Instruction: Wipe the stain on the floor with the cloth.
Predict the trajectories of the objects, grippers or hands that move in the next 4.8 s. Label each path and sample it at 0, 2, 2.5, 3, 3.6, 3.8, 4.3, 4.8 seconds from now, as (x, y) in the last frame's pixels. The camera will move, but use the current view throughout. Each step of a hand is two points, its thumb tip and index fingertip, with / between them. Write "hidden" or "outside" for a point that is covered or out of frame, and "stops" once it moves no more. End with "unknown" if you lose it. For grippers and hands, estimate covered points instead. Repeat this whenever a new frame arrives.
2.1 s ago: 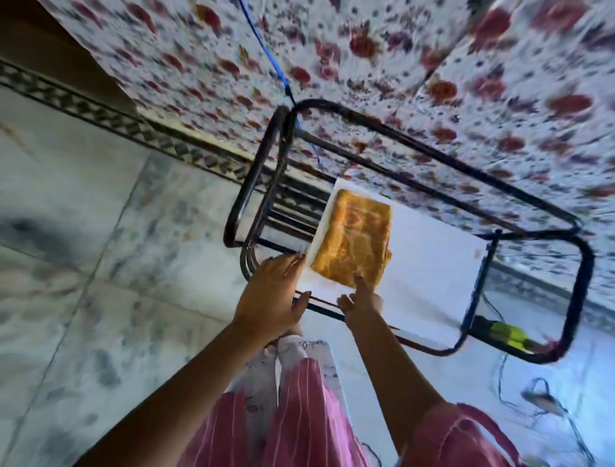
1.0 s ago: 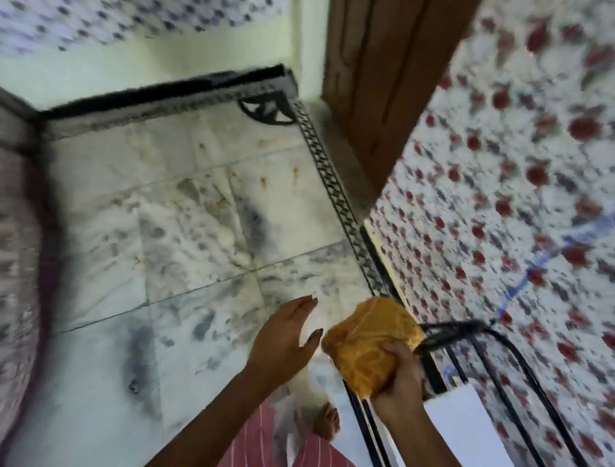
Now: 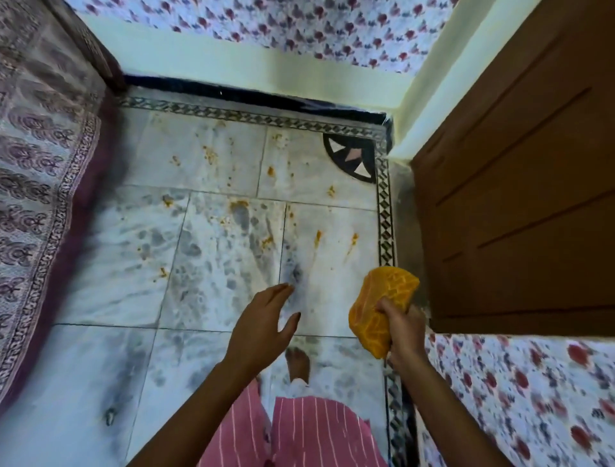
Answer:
orange patterned cloth: (381, 308) (324, 288) (333, 282) (342, 277) (346, 257) (351, 273) (360, 259) (362, 259)
left hand: (300, 312)/(292, 286) (303, 286)/(301, 279) (311, 281)/(309, 275) (320, 278)/(315, 272) (324, 274)/(320, 268) (322, 275)/(318, 269) (321, 273)/(318, 267) (323, 270)/(319, 264)
right hand: (376, 299)/(382, 295) (321, 298)/(321, 284) (330, 282)/(331, 274) (340, 284)/(341, 271) (343, 256)/(349, 247) (348, 273)/(351, 262) (356, 255)/(363, 247) (359, 255)/(365, 248)

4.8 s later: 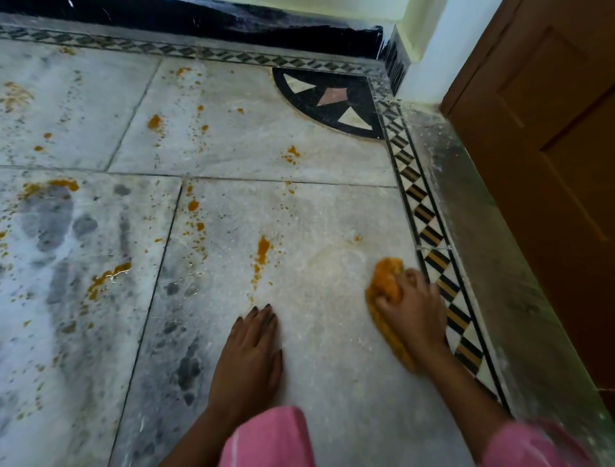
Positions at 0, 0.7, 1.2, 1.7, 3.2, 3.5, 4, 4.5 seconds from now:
orange patterned cloth: (386, 300) (335, 249) (336, 271) (315, 286) (229, 395) (151, 417) outside (159, 367)
left hand: (277, 350)/(270, 327) (272, 343)/(266, 322) (232, 359)/(225, 339) (200, 378)/(197, 358) (97, 412)/(109, 371) (88, 417)/(101, 373) (84, 423)/(98, 380) (111, 370)/(122, 332)
right hand: (377, 290)/(391, 271) (326, 238)/(343, 218) (322, 265)/(338, 238) (298, 287)/(317, 263) (201, 405)/(219, 359) (117, 435)/(142, 387) outside/(129, 438) (128, 389)/(148, 341)

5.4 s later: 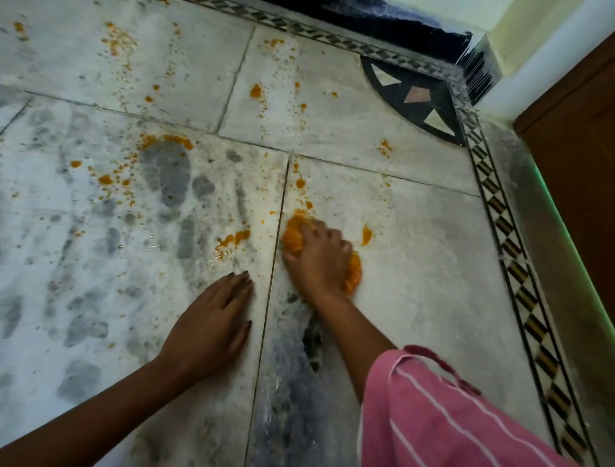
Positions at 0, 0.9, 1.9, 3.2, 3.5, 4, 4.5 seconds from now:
orange patterned cloth: (309, 248) (368, 273) (364, 212) (417, 210) (358, 202) (335, 186) (313, 190)
left hand: (249, 320)/(245, 290) (302, 242)/(317, 205) (330, 274)/(318, 263) (348, 247)/(335, 248) (348, 252)/(335, 254) (323, 269)/(313, 263) (291, 275)/(281, 263)
right hand: (284, 247)/(300, 217) (381, 299)/(374, 236) (355, 228)/(362, 209) (410, 214)/(419, 203) (358, 220)/(360, 198) (334, 198)/(339, 182) (312, 203)/(317, 189)

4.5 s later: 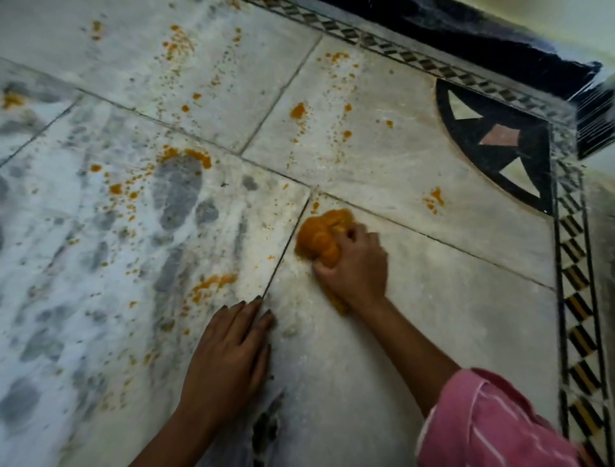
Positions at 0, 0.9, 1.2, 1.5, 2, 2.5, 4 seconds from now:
orange patterned cloth: (325, 241) (342, 249) (267, 222) (336, 238) (320, 290) (260, 263) (145, 156)
left hand: (265, 343)/(265, 319) (241, 349)/(241, 324) (233, 358)/(235, 330) (224, 364)/(229, 334) (225, 360)/(230, 333) (228, 354)/(231, 332) outside/(28, 62)
right hand: (317, 258)/(332, 239) (333, 267)/(345, 241) (257, 241)/(274, 214) (327, 255)/(341, 229) (317, 319)/(317, 277) (259, 293)/(267, 257) (166, 175)/(121, 108)

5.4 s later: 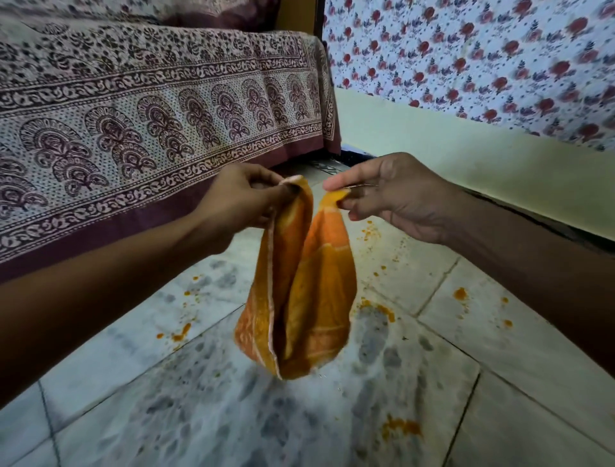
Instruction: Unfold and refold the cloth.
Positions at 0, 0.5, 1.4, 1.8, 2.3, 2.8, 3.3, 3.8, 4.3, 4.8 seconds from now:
orange patterned cloth: (298, 284) (326, 250) (309, 296) (280, 300) (288, 287) (317, 274) (269, 334) (272, 394) (209, 394) (324, 460)
left hand: (293, 184)/(289, 187) (306, 219)/(302, 196) (255, 192)/(271, 206) (277, 240)/(299, 234) (256, 216)/(267, 195) (246, 253)/(231, 243) (200, 356)/(196, 344) (231, 368)/(239, 350) (203, 329)/(197, 379) (255, 397)/(258, 390)
right hand: (347, 223)/(326, 195) (332, 135)/(336, 118) (386, 228)/(390, 228) (239, 310)/(281, 266) (311, 237)/(311, 237) (338, 216)/(341, 199) (363, 358)/(356, 356) (315, 394)/(344, 380) (177, 398)/(198, 390) outside/(328, 435)

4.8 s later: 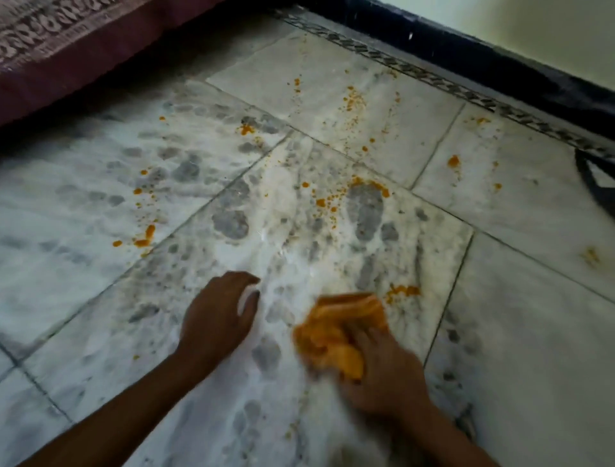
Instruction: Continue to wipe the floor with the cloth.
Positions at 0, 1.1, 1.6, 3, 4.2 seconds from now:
orange patterned cloth: (338, 332) (404, 277) (425, 286) (396, 215) (367, 184)
left hand: (255, 289)/(256, 282) (279, 296)/(281, 281) (305, 290)/(305, 278) (326, 269)/(322, 254) (320, 252)/(309, 247)
right hand: (334, 365)/(339, 311) (383, 294)/(398, 268) (415, 310)/(431, 295) (385, 232)/(392, 216) (361, 203)/(366, 181)

